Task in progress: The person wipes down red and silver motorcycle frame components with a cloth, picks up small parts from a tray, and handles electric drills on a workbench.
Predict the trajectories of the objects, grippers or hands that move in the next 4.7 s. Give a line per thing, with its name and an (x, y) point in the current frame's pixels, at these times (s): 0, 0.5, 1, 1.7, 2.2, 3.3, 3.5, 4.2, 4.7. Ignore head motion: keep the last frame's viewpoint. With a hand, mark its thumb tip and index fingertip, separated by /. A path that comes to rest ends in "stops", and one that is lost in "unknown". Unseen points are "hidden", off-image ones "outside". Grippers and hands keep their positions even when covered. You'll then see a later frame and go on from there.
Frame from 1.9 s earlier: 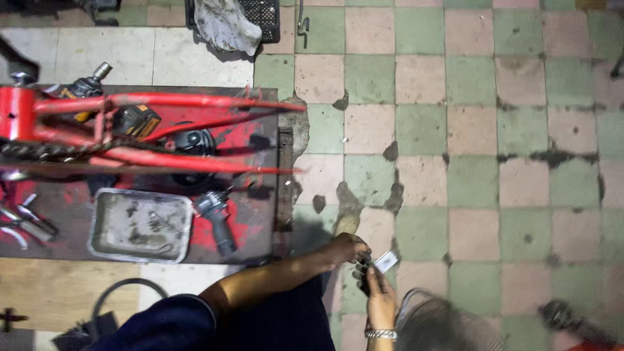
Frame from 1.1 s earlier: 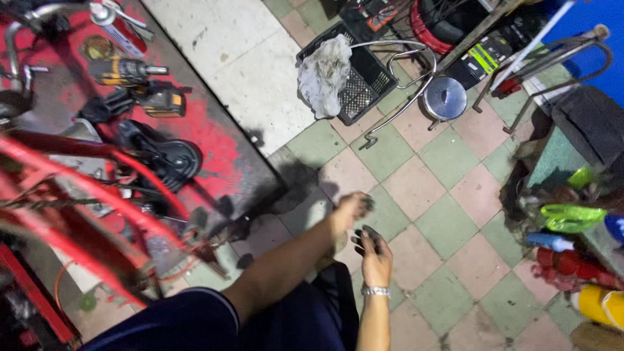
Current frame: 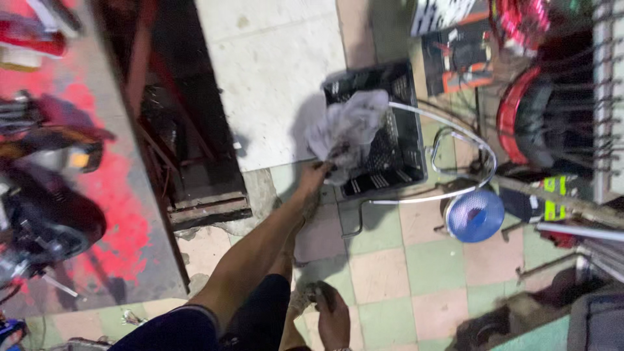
stained white cloth: (346, 132) (246, 274) outside outside outside outside outside outside outside
left hand: (329, 163)/(331, 166) (219, 343)/(229, 319) outside outside outside unknown
right hand: (318, 291)/(317, 284) (286, 275)/(279, 253) (124, 341)/(130, 306) outside outside unknown

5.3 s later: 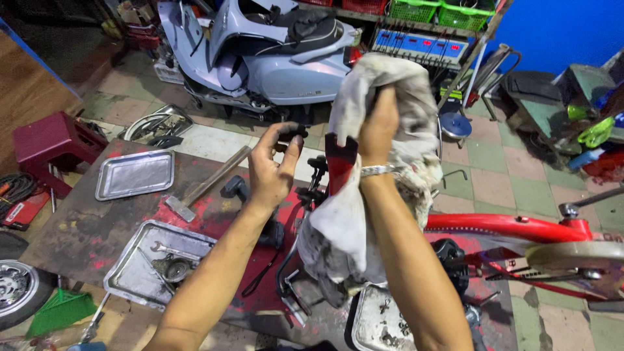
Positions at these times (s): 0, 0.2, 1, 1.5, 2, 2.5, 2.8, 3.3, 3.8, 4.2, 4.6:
stained white cloth: (366, 185) (361, 178) (365, 175) (389, 202) (346, 223) (340, 227) (349, 206) (330, 199) (307, 212) (326, 222) (312, 212)
red bicycle fork: (341, 164) (340, 159) (343, 146) (349, 136) (347, 141) (365, 140) (387, 156) (367, 155) (363, 157) (379, 157) (366, 154)
left hand: (298, 138)/(298, 128) (297, 138)/(297, 130) (297, 134)/(301, 130) (277, 145)/(282, 141) (297, 155)/(301, 151) (263, 158)/(266, 156) (247, 154)/(251, 152) (257, 164)/(261, 161) (260, 180)/(264, 179) (266, 181)/(270, 180) (266, 184)/(269, 182)
right hand: (363, 97)/(387, 75) (346, 105)/(381, 79) (399, 120)/(404, 112) (410, 111)/(416, 99) (357, 141)/(367, 125) (365, 186)/(364, 185) (396, 144)/(393, 144) (352, 159)/(360, 160) (325, 164)/(333, 150) (320, 178)/(333, 174) (330, 164)/(341, 157)

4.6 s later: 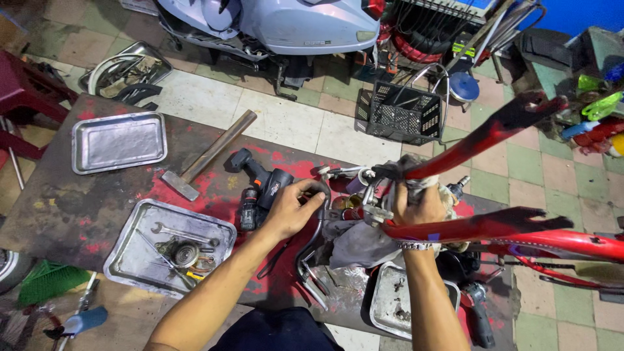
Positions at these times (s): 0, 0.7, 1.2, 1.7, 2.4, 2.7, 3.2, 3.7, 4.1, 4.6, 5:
stained white cloth: (380, 232) (367, 239) (378, 242) (396, 252) (390, 262) (398, 244) (387, 257) (374, 255) (383, 246) (390, 253) (386, 258)
left hand: (324, 196)/(324, 191) (325, 206)/(326, 202) (319, 224)/(318, 216) (345, 263)/(342, 251) (382, 274)/(377, 269) (373, 242)/(370, 234) (380, 232)/(380, 225) (367, 230)/(369, 224) (366, 245)/(370, 246) (381, 255)/(382, 256) (364, 255)/(369, 250)
right hand: (403, 179)/(416, 173) (392, 180)/(403, 172) (396, 214)/(396, 189) (415, 281)/(432, 265) (429, 266)/(431, 254) (422, 210)/(425, 201) (391, 221)/(391, 204) (384, 252)/(394, 234) (406, 220)/(403, 205) (427, 234)/(421, 224) (429, 249)/(430, 239)

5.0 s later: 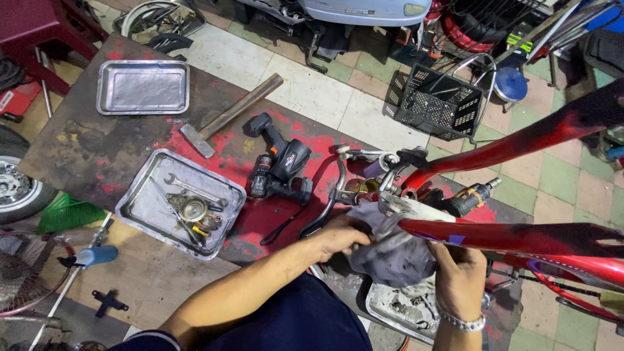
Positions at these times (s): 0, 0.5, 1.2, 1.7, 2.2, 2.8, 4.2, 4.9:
stained white cloth: (390, 249) (387, 253) (470, 207) (440, 210) (456, 202) (414, 242) (471, 274) (471, 279)
red bicycle fork: (507, 193) (507, 193) (496, 219) (501, 197) (507, 204) (466, 184) hidden outside
left hand: (368, 242)/(374, 237) (378, 273)/(380, 237) (375, 257)/(380, 233) (362, 225)/(361, 212) (370, 221)/(371, 209) (364, 234)/(359, 220) (535, 226)/(542, 186) (527, 236)/(569, 204)
right hand: (437, 247)/(441, 236) (424, 280)/(423, 265) (532, 164)/outside (499, 114)/(539, 107) (503, 106)/(542, 106) (450, 199)/(448, 191) (531, 234)/(576, 203) (549, 230)/(576, 218)

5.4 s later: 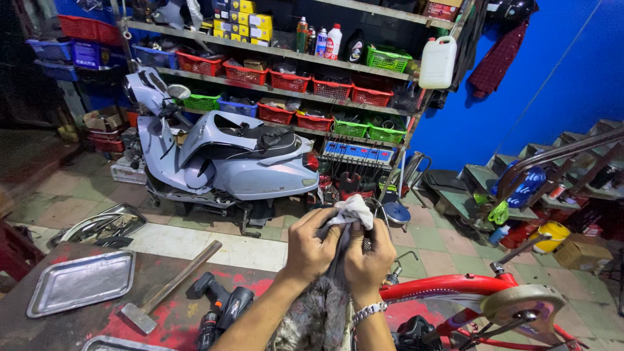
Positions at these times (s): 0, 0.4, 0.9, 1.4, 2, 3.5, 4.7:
stained white cloth: (330, 283) (319, 287) (314, 291) (325, 276) (318, 282) (315, 288) (306, 306)
left hand: (339, 220)/(337, 209) (340, 227)/(349, 205) (354, 225)/(358, 210) (344, 211)/(343, 200) (335, 235)/(324, 215) (350, 230)/(350, 215) (329, 229)/(331, 216)
right hand: (357, 219)/(361, 219) (354, 236)/(360, 221) (346, 241)/(352, 229) (357, 244)/(366, 223) (342, 238)/(348, 223) (343, 255)/(341, 249) (336, 259)/(342, 242)

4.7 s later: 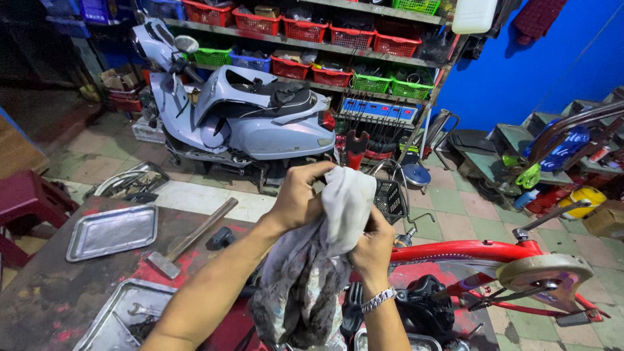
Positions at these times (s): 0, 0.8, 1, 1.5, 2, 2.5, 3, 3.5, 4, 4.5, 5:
stained white cloth: (312, 263) (321, 248) (330, 240) (327, 247) (319, 235) (292, 299) (335, 329) (413, 252) (383, 196) (347, 253) (349, 246)
red bicycle fork: (356, 154) (360, 153) (362, 148) (361, 157) (358, 186) (355, 190) (355, 190) (355, 190) (355, 190) (349, 205) (351, 219)
left hand: (338, 188)/(341, 175) (354, 191)/(357, 178) (360, 184)/(357, 171) (348, 205)/(364, 184) (323, 185)/(318, 179) (315, 293)/(310, 282) (312, 327)/(295, 320) (433, 257)/(421, 220) (309, 181)/(304, 164) (334, 185)/(344, 171) (337, 189)/(345, 174)
right hand: (344, 220)/(352, 203) (353, 212)/(355, 201) (353, 215)/(355, 204) (349, 218)/(356, 208) (351, 218)/(359, 205) (351, 281)/(350, 266) (357, 339)/(359, 323) (388, 267)/(387, 247) (396, 156)/(410, 146) (354, 176)/(363, 158) (356, 168)/(369, 160)

